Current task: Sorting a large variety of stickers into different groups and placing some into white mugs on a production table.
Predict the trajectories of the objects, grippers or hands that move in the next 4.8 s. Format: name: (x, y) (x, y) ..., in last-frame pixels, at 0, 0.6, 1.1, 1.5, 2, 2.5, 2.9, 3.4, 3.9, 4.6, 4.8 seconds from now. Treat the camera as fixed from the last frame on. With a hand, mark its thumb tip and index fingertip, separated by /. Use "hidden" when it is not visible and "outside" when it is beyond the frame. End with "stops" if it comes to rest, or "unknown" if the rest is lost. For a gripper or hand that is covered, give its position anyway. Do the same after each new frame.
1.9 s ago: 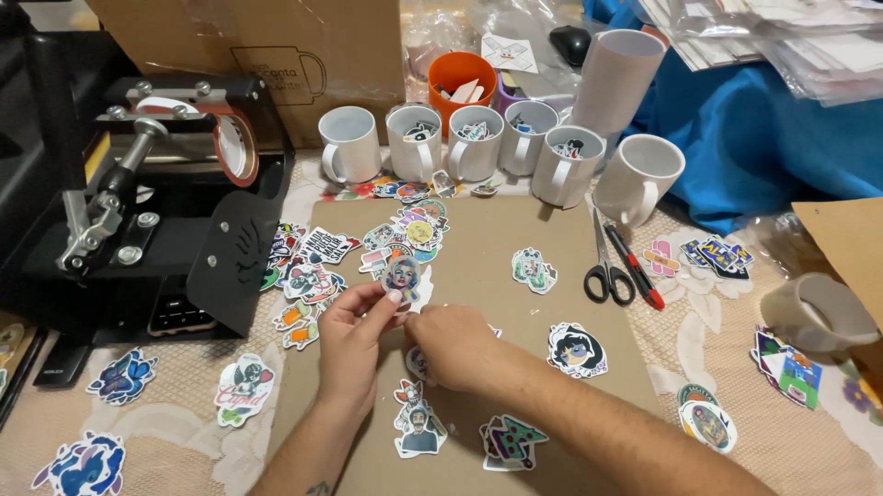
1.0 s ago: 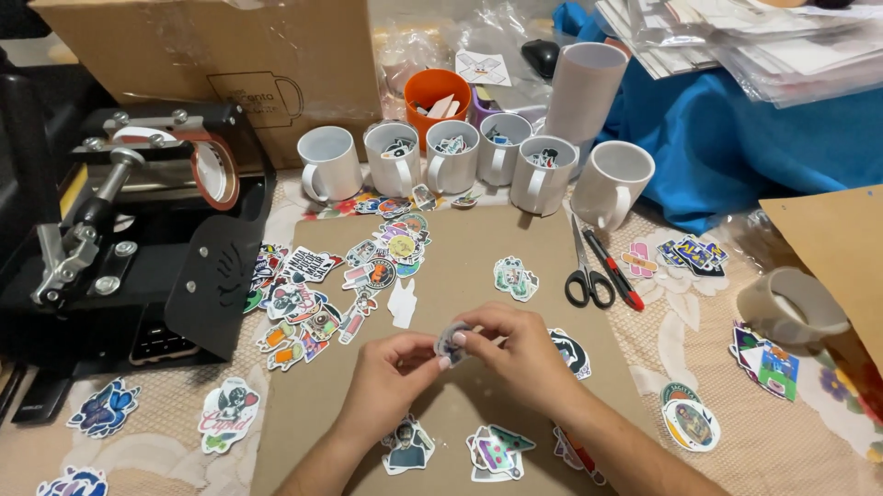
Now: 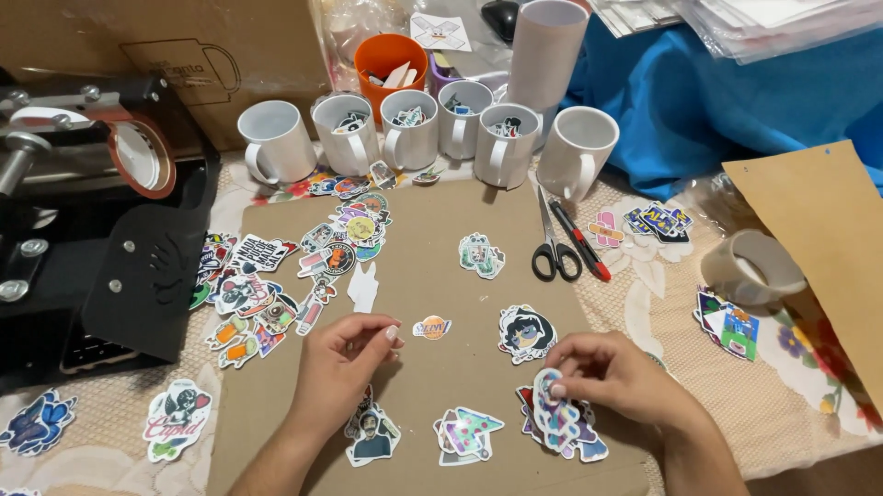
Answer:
large Cupid sticker: (177, 419) (177, 419) (177, 419) (177, 419) (177, 419) (176, 413) (114, 427) (318, 386) (377, 393) (542, 225) (526, 223)
small Cupid sticker: (241, 295) (241, 295) (241, 295) (241, 295) (241, 295) (223, 299) (206, 303) (349, 380) (383, 393) (543, 226) (528, 223)
left hand: (391, 331)/(400, 328) (390, 339)/(395, 332) (413, 380)/(423, 365) (371, 378)/(371, 368) (332, 370)/(333, 350) (198, 425)/(147, 401) (132, 419)/(134, 403) (307, 382)/(319, 349) (382, 400)/(386, 380) (362, 399)/(367, 389) (353, 401)/(357, 394)
right hand: (553, 388)/(545, 371) (496, 326)/(496, 325) (314, 302)/(310, 289) (248, 322)/(268, 275) (258, 301)/(273, 275) (221, 332)/(216, 285) (201, 300)/(218, 298) (351, 383)/(350, 369) (393, 390)/(384, 392) (556, 220)/(558, 235) (542, 215)/(547, 230)

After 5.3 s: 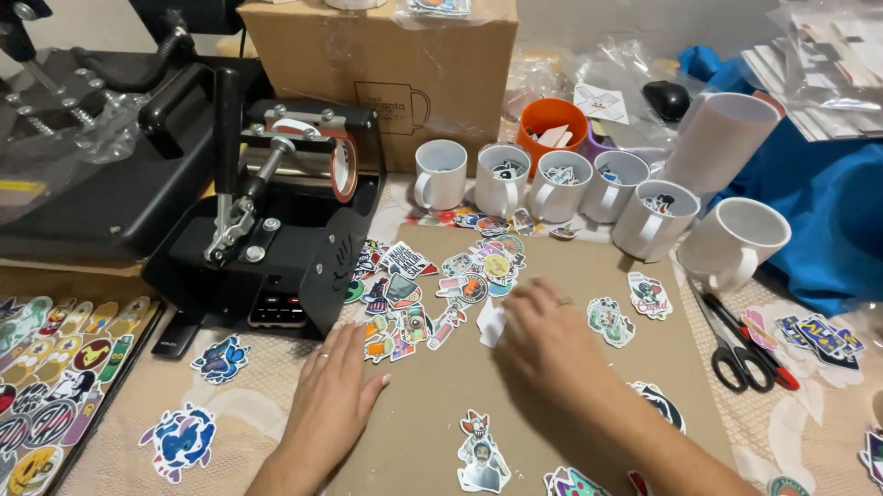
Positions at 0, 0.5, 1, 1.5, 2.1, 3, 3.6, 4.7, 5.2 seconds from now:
orange beer mugs sticker: (377, 340) (377, 340) (352, 372) (388, 381) (532, 372) (502, 371) (510, 379) stops
green retro camera sticker: hidden hidden hidden (471, 329) (544, 386) (675, 325) (662, 328) (670, 325) (700, 307)
left hand: (386, 377)/(364, 327) (373, 360)/(365, 308) (357, 374)/(355, 364) (386, 375)/(404, 368) (524, 374)/(538, 383) (492, 364)/(500, 356) (497, 371)/(508, 365) stops
right hand: (498, 332)/(505, 313) (416, 339)/(415, 297) (420, 326)/(413, 299) (485, 315)/(477, 308) (564, 388)/(567, 391) (697, 343)/(704, 339) (684, 347)/(689, 340) (697, 343)/(700, 331) (731, 323)/(733, 309)

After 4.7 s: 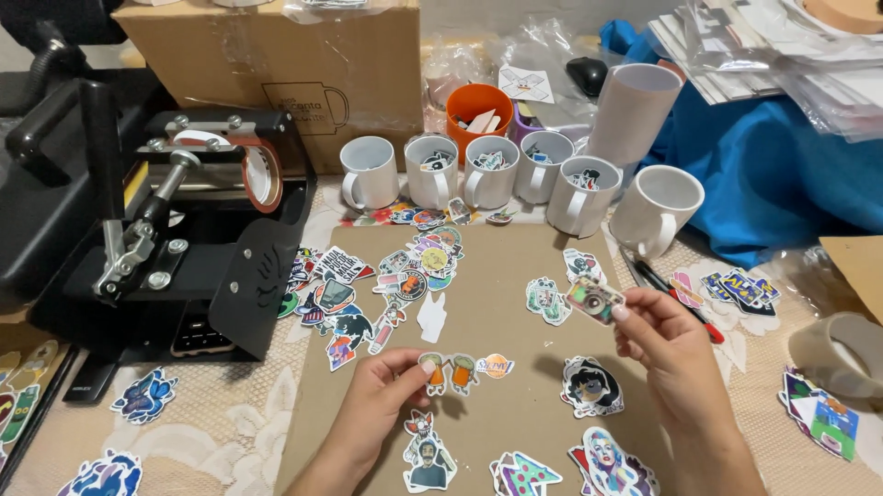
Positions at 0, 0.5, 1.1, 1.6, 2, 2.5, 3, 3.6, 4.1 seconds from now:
orange beer mugs sticker: (447, 373) (446, 377) (449, 382) (455, 385) (470, 391) (489, 413) (511, 465) stops
green retro camera sticker: (595, 299) (618, 278) (596, 387) (579, 397) hidden hidden hidden hidden hidden
left hand: (430, 366)/(441, 360) (429, 369)/(442, 362) (435, 372)/(448, 368) (441, 377)/(454, 372) (455, 387)/(468, 379) (467, 400)/(479, 392) (434, 372)/(438, 366) (443, 381)/(428, 344) (444, 381)/(428, 344)
right hand: (619, 313)/(622, 300) (646, 289)/(648, 276) (613, 384)/(605, 365) (568, 372)/(570, 373) (499, 385)/(498, 386) (508, 416)/(510, 411) (492, 371)/(486, 361) (430, 321)/(440, 297) (433, 333)/(430, 303)

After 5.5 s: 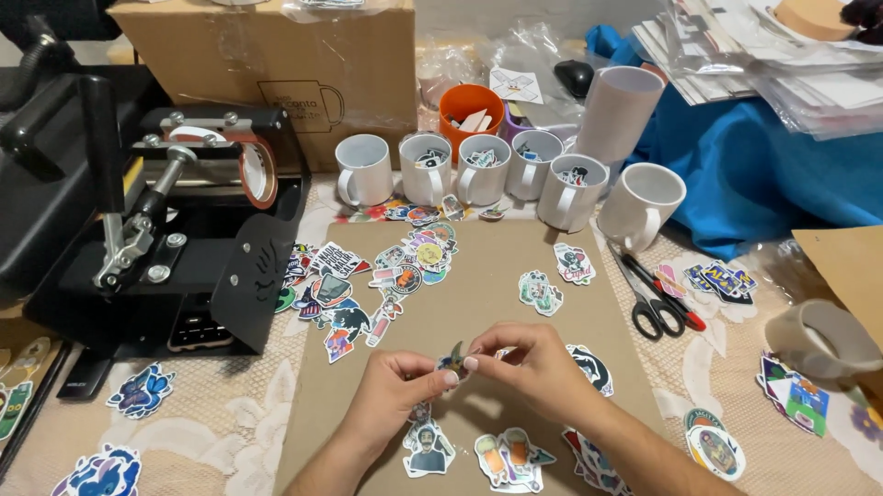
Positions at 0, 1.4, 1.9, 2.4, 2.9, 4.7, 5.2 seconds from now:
rabbit-shaped sticker with white backing: (454, 361) (565, 441) (613, 424) (632, 474) (614, 439) hidden hidden
small black-and-white lettered sticker: hidden hidden (528, 453) (466, 438) (446, 435) (438, 120) (464, 147)
left hand: (457, 375)/(457, 375) (544, 472)/(553, 465) (522, 463)/(530, 451) (474, 459)/(480, 456) (454, 452)/(460, 456) unknown
right hand: (468, 361)/(469, 365) (562, 472)/(571, 442) (636, 434)/(631, 432) (675, 486)/(677, 482) (658, 469)/(627, 462) (443, 115)/(442, 99) (467, 141)/(463, 134)

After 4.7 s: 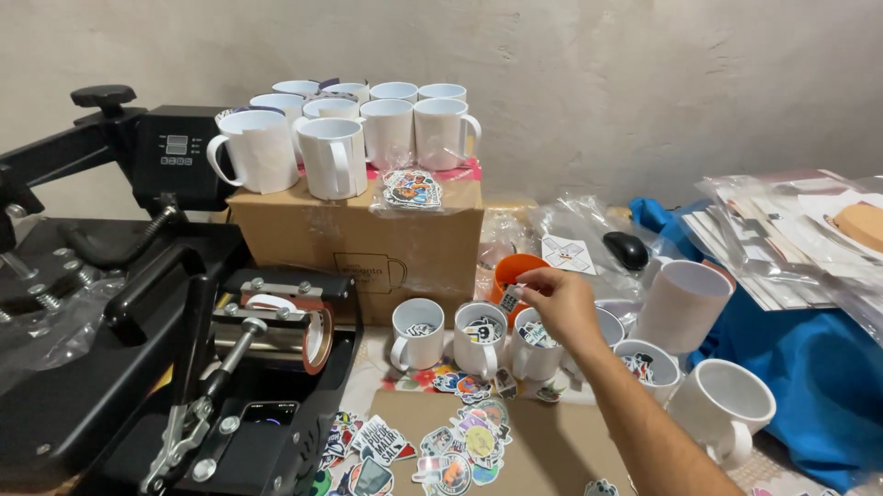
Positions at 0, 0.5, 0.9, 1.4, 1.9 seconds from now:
small black-and-white lettered sticker: (510, 298) (532, 320) hidden hidden hidden
right hand: (517, 295)/(515, 279) (536, 315)/(531, 307) (498, 393)/(494, 385) (386, 464)/(393, 408) (355, 475)/(360, 460)

